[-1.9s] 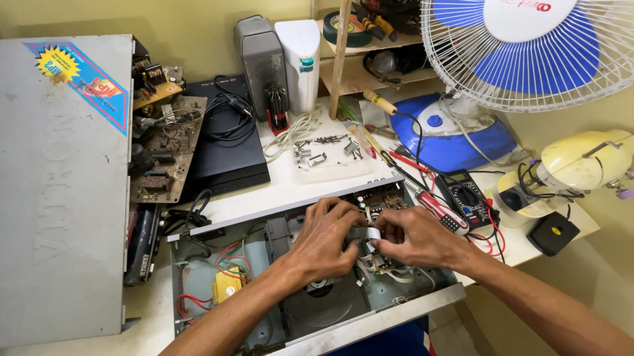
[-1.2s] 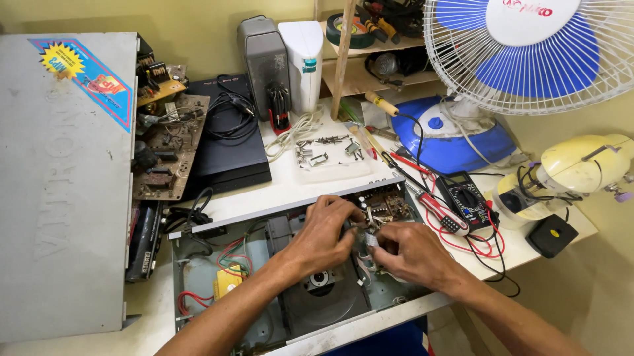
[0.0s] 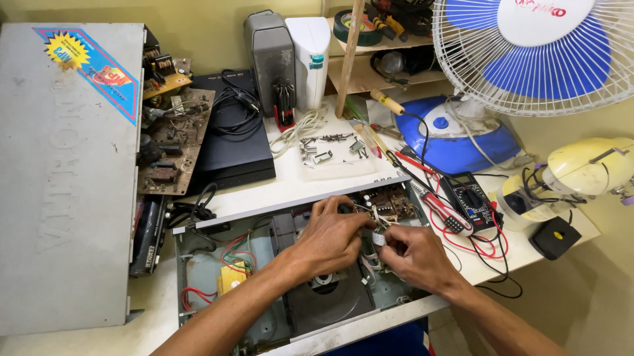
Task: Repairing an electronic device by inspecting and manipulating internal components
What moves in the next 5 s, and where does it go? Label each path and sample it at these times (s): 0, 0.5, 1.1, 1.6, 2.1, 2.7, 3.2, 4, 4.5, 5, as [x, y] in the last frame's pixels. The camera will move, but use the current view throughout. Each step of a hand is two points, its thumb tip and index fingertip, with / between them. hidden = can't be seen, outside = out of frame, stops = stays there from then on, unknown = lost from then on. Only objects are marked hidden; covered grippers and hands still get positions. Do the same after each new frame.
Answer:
white flat ribbon cable: [377, 238] [380, 222] [378, 227] [370, 220] [361, 220] [362, 224] [327, 203] hidden hidden hidden
left hand: [354, 237]/[370, 232] [354, 238]/[368, 229] [365, 234]/[375, 214] [372, 234]/[373, 211] [361, 219]/[359, 214] [359, 220]/[359, 228] [334, 207]/[338, 208] [371, 261]/[365, 251] [373, 257]/[370, 254] [372, 247]/[364, 251]
right hand: [384, 248]/[387, 251] [386, 228]/[383, 232] [383, 235]/[381, 240] [373, 224]/[369, 221] [377, 227]/[376, 212] [372, 233]/[369, 228] [386, 232]/[382, 223] [393, 252]/[393, 249] [386, 261]/[380, 250] [385, 260]/[378, 250]

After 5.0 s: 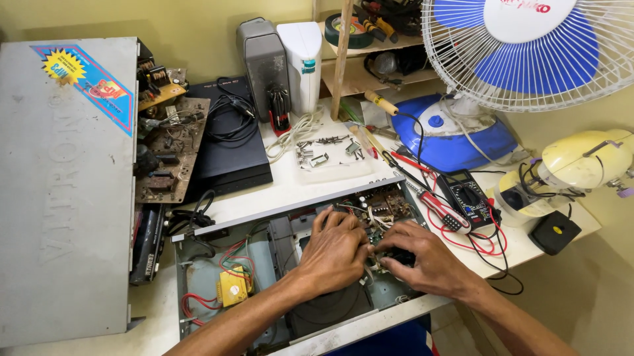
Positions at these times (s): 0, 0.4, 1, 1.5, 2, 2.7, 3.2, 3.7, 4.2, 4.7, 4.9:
left hand: [368, 248]/[361, 252] [366, 246]/[361, 251] [350, 241]/[365, 231] [362, 254]/[363, 250] [366, 254]/[363, 247] [366, 244]/[364, 243] [359, 242]/[368, 240] [359, 242]/[366, 243] [360, 243]/[367, 243] [366, 257]/[374, 246] [367, 258]/[372, 247]
right hand: [381, 260]/[374, 251] [376, 265]/[370, 249] [371, 265]/[371, 259] [369, 258]/[374, 254] [381, 249]/[375, 239] [371, 252]/[389, 259] [378, 253]/[384, 262] [375, 253]/[382, 257] [386, 242]/[388, 242] [381, 259]/[378, 250] [380, 257]/[380, 249]

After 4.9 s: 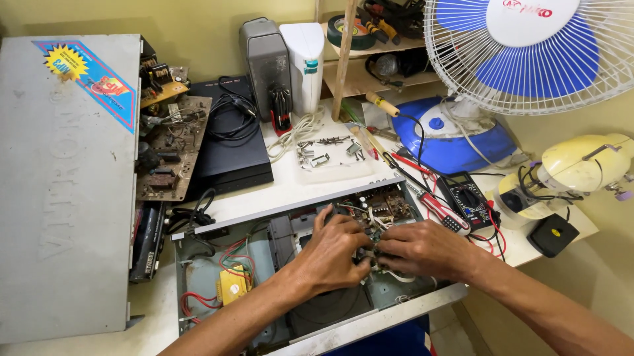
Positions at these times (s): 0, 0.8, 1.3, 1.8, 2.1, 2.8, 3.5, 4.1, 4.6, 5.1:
right hand: [380, 258]/[380, 250] [381, 257]/[378, 253] [377, 256]/[381, 256] [387, 258]/[374, 245] [378, 262]/[369, 250] [384, 250]/[373, 258] [379, 255]/[371, 255] [376, 252]/[366, 251] [401, 275]/[400, 266] [392, 273]/[395, 266]

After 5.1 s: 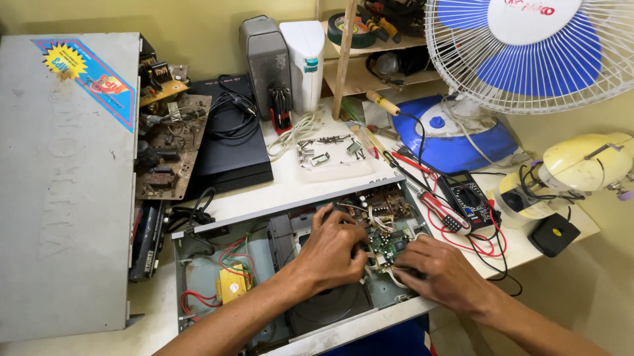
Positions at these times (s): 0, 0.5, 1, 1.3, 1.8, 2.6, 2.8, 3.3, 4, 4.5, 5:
left hand: [359, 253]/[365, 248] [360, 253]/[365, 248] [376, 271]/[373, 232] stops
right hand: [392, 272]/[395, 265] [391, 272]/[393, 266] [393, 272]/[394, 263] [395, 270]/[390, 258] [391, 270]/[398, 266] [393, 268]/[404, 273] [391, 272]/[400, 267] stops

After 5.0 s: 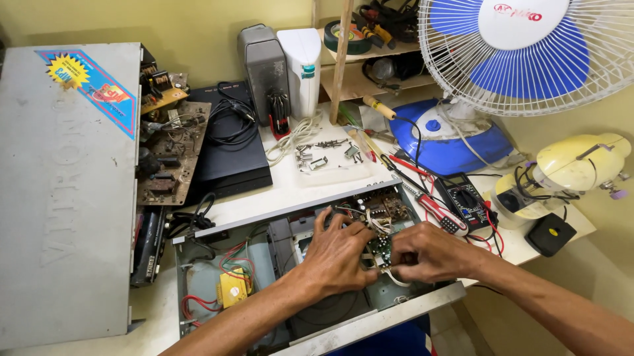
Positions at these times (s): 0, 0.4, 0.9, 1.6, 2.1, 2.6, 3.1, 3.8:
right hand: [395, 269]/[402, 269] [393, 269]/[403, 270] [428, 244]/[420, 225] [393, 276]/[396, 265] [390, 268]/[400, 272] [390, 268]/[399, 269] [388, 267]/[398, 267] [392, 273]/[402, 270]

